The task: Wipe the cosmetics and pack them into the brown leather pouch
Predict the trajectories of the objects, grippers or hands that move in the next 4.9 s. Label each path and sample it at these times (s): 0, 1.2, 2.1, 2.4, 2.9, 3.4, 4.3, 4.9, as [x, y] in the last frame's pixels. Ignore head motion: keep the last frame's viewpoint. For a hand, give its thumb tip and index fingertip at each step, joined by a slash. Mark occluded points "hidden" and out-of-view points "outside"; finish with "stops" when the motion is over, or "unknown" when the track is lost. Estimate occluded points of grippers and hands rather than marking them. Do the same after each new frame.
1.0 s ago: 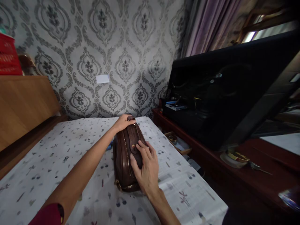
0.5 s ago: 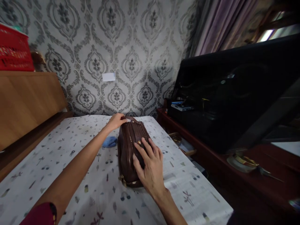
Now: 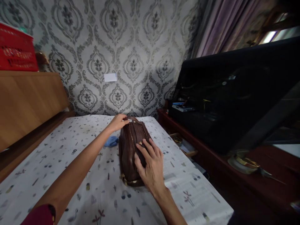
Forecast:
left hand: [128, 121]/[127, 123] [143, 121]/[139, 123] [132, 122]/[128, 127] [139, 127]/[138, 124] [142, 121]/[139, 125] [144, 124]/[140, 126] [130, 125]/[130, 128] [137, 127]/[138, 125]
right hand: [137, 154]/[135, 145] [143, 152]/[144, 142] [141, 158]/[146, 145] [145, 160]/[149, 149] [144, 162]/[144, 153] [144, 163]/[146, 153] [138, 165]/[145, 153] [138, 165]/[146, 152]

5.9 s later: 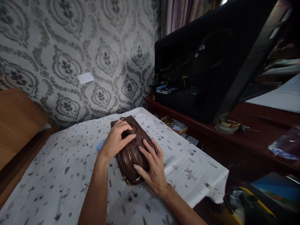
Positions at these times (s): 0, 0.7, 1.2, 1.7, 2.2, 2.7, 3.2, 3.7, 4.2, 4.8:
left hand: [134, 133]/[130, 135] [130, 126]/[133, 126] [137, 136]/[135, 133] [136, 143]/[133, 133] [135, 142]/[132, 132] [137, 153]/[136, 130] [128, 137]/[130, 128] [118, 125]/[119, 130] [118, 126]/[120, 132] [132, 128]/[134, 128]
right hand: [135, 163]/[138, 147] [136, 165]/[138, 150] [135, 166]/[139, 148] [145, 159]/[149, 141] [143, 158]/[152, 139] [141, 157]/[152, 138] [136, 161]/[153, 138] stops

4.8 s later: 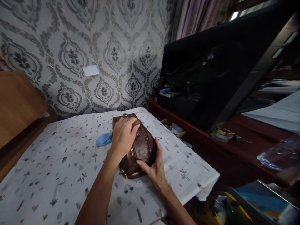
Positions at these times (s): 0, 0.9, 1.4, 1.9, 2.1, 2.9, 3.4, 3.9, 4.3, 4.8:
left hand: [137, 124]/[138, 124] [142, 132]/[145, 135] [125, 125]/[124, 128] [127, 127]/[123, 135] [128, 133]/[128, 133] [137, 161]/[145, 157] stops
right hand: [138, 158]/[154, 138] [138, 157]/[146, 140] [137, 158]/[145, 140] [137, 157]/[145, 140] [137, 157]/[145, 140] [144, 134]/[138, 128] [148, 132]/[143, 135] [136, 142]/[139, 147] [130, 139]/[133, 144] [142, 147]/[145, 135]

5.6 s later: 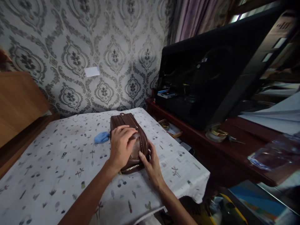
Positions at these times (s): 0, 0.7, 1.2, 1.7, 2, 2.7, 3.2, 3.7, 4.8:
left hand: [133, 135]/[138, 133] [135, 140]/[140, 140] [119, 133]/[121, 135] [124, 133]/[122, 140] [129, 135]/[135, 125] [137, 130]/[137, 134] [132, 135]/[136, 133] [119, 139]/[122, 143] [141, 145]/[142, 147]
right hand: [141, 152]/[146, 139] [136, 154]/[146, 139] [130, 156]/[148, 138] [131, 155]/[148, 138] [136, 154]/[147, 138] [135, 153]/[146, 138] [134, 156]/[147, 138] [133, 157]/[147, 138] [138, 154]/[147, 138]

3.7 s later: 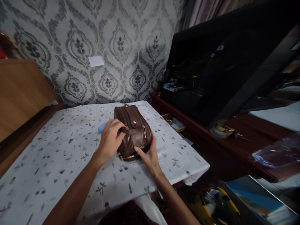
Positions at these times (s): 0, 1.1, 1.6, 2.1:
left hand: [123, 128]/[126, 132] [144, 135]/[145, 136] [145, 144]/[148, 146] [124, 136]/[128, 135]
right hand: [135, 146]/[150, 130] [141, 143]/[150, 130] [141, 144]/[151, 130] [136, 146]/[151, 130]

